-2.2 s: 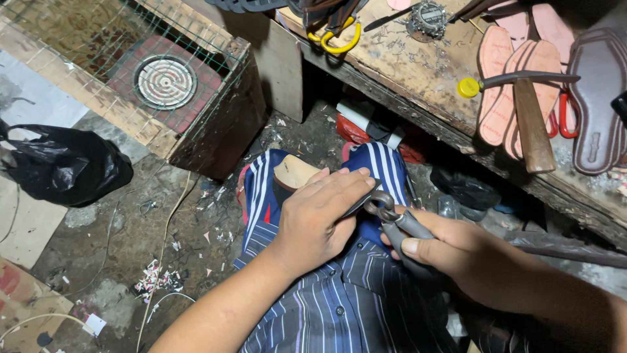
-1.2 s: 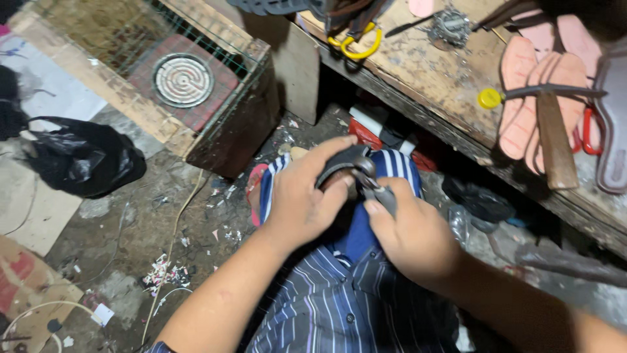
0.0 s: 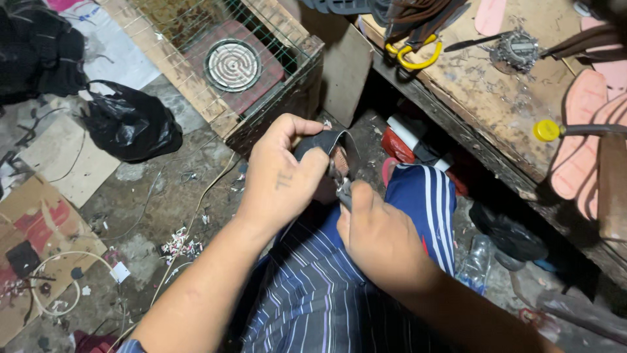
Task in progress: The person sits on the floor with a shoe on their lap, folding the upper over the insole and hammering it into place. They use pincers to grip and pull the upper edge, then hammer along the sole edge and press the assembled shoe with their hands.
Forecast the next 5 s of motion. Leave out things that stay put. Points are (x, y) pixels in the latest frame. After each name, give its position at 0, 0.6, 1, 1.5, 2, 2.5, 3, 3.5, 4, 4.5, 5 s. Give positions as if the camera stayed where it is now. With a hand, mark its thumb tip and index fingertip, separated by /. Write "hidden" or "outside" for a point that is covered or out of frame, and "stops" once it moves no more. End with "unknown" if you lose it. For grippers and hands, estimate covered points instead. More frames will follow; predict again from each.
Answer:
black shoe with pink insole on a last: (328, 162) (330, 160) (353, 162) (364, 165) (386, 237) (385, 235) (384, 231) (398, 226) (404, 213) (302, 170) (314, 173)
grey-handled pincers: (344, 192) (400, 179) (520, 124) (518, 133) (518, 133) (518, 133) (518, 133) (518, 133) (519, 126) (572, 118) (380, 217)
wooden-handled hammer: (613, 178) (613, 178) (613, 178) (617, 170) (515, 225) (500, 241) (496, 241) outside outside stops
left hand: (320, 149)/(324, 132) (309, 138)/(305, 118) (338, 146)/(337, 125) (358, 146)/(357, 122) (430, 217)/(437, 200) (416, 214)/(433, 210) (415, 210)/(425, 205) (398, 239)/(407, 213) (416, 198)/(408, 184) (299, 176)/(288, 134) (314, 176)/(316, 150)
right hand: (343, 212)/(358, 190) (400, 196)/(412, 177) (499, 147)/(540, 124) (606, 190)/outside (491, 243)/(485, 232) (470, 254)/(482, 228) (467, 251)/(467, 262) outside (503, 148)/(532, 139) (580, 117)/(582, 132) (388, 249)/(359, 204)

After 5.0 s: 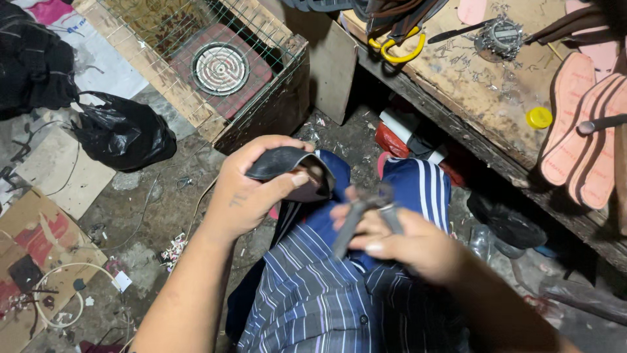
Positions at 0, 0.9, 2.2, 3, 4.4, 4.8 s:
black shoe with pink insole on a last: (299, 174) (399, 191) (403, 189) (396, 189) (405, 190) (434, 177)
grey-handled pincers: (367, 214) (447, 235) (423, 198) (427, 221) (413, 221) (500, 220)
left hand: (299, 177)/(299, 150) (397, 203)/(417, 176) (411, 181)/(416, 159) (410, 204)/(426, 177) (405, 204)/(417, 179) (425, 193)/(436, 144)
right hand: (377, 246)/(348, 202) (434, 248)/(429, 239) (412, 204)/(428, 198) (420, 234)/(428, 204) (407, 232)/(417, 222) (450, 219)/(480, 200)

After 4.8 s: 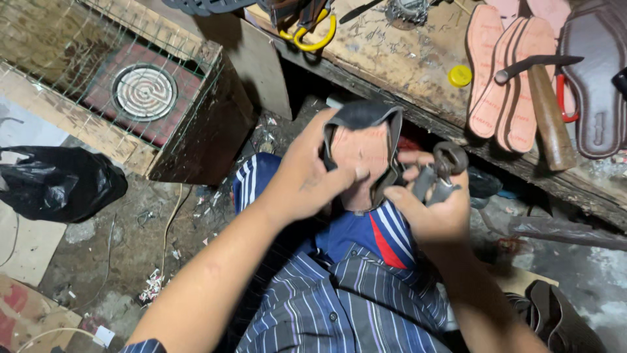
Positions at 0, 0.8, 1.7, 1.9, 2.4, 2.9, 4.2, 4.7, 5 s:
black shoe with pink insole on a last: (361, 157) (321, 180) (300, 170) (296, 172) (300, 176) (300, 172) (270, 181) (300, 183) (376, 161)
grey-handled pincers: (436, 182) (372, 233) (285, 198) (305, 210) (299, 214) (295, 206) (342, 195) (357, 182) (419, 191)
left hand: (355, 175)/(355, 124) (329, 202)/(324, 170) (255, 197)/(256, 171) (261, 198)/(267, 173) (262, 206)/(269, 183) (267, 191)/(270, 172) (240, 196)/(225, 156) (307, 185)/(289, 154) (366, 167)/(369, 140)
right hand: (395, 192)/(418, 167) (369, 229)/(349, 214) (285, 210)/(288, 187) (294, 222)/(290, 211) (300, 230)/(307, 218) (294, 220)/(310, 214) (325, 210)/(325, 191) (349, 183)/(342, 156) (400, 192)/(397, 173)

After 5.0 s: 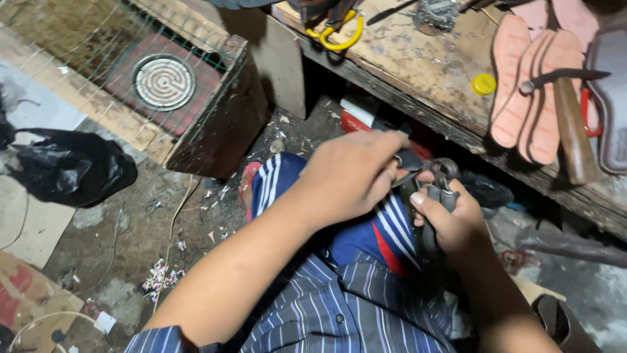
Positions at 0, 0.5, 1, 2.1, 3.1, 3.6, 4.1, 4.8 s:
black shoe with pink insole on a last: (402, 165) (338, 179) (384, 171) (326, 186) (324, 185) (322, 186) (323, 191) (324, 192)
grey-handled pincers: (438, 198) (423, 209) (405, 191) (398, 201) (406, 198) (407, 198) (412, 194) (407, 198)
left hand: (391, 170)/(396, 143) (392, 198)/(399, 165) (389, 184)/(385, 153) (380, 185)/(385, 161) (387, 180)/(387, 158) (389, 184)/(389, 159) (395, 180)/(390, 166) (395, 188)/(390, 174)
right hand: (418, 198)/(416, 179) (420, 220)/(422, 195) (396, 193)/(408, 180) (398, 213)/(402, 195) (398, 209)/(401, 197) (398, 196)/(403, 192) (406, 206)/(410, 192) (410, 208)/(418, 204)

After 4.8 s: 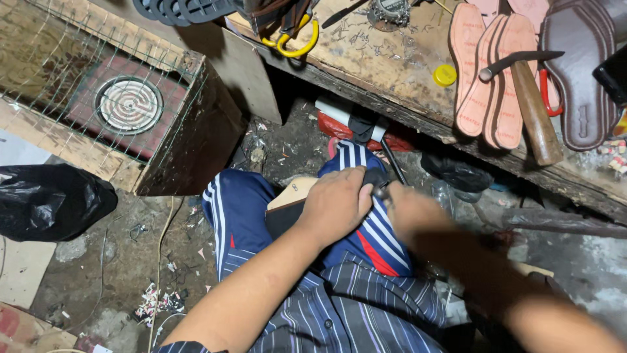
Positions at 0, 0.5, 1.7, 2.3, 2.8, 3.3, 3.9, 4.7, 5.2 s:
black shoe with pink insole on a last: (299, 200) (298, 201) (303, 201) (302, 206) (302, 205) (301, 206) (301, 205) (303, 201) (322, 206)
grey-handled pincers: (385, 195) (382, 197) (381, 198) (378, 204) (381, 209) (386, 210) (388, 208) (373, 269) (389, 275)
left hand: (369, 188)/(362, 174) (368, 191)/(363, 173) (373, 187)/(371, 178) (370, 194)/(371, 181) (371, 200)/(372, 185) (370, 203)/(370, 188) (366, 201)/(368, 182) (370, 194)/(363, 186) (340, 155)/(346, 146)
right hand: (389, 205)/(397, 200) (386, 209)/(391, 198) (386, 212)/(390, 208) (389, 217)/(391, 214) (383, 222)/(392, 215) (381, 222)/(388, 220) (380, 225)/(385, 223) (365, 280)/(381, 262) (514, 117)/(538, 115)

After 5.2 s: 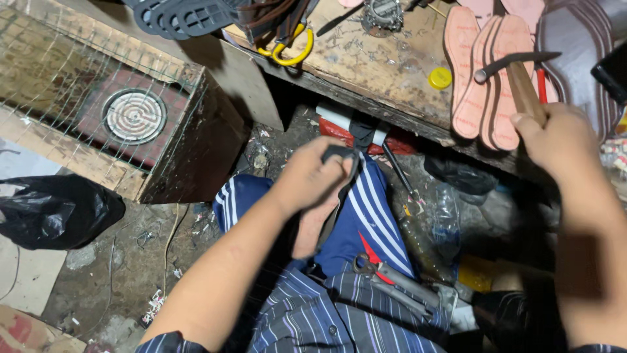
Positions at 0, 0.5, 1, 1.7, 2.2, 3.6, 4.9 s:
black shoe with pink insole on a last: (321, 211) (315, 215) (317, 214) (312, 217) (232, 193) (266, 220) (258, 194)
grey-handled pincers: (392, 281) (392, 281) (392, 281) (392, 281) (375, 266) (308, 227) (265, 225)
wooden-handled hammer: (525, 98) (370, 175) (388, 159) (420, 130) (482, 113) stops
left hand: (337, 160)/(344, 151) (306, 159)/(329, 154) (282, 135)/(331, 155) (320, 175)/(324, 158) (237, 179)/(225, 144) (282, 230)/(271, 188) (259, 200)/(252, 165)
right hand: (514, 117)/(539, 115) (384, 207)/(382, 193) (360, 214)/(365, 210) (432, 156)/(441, 124) (376, 277)/(380, 238) (301, 217)/(297, 212) (289, 212)/(294, 194)

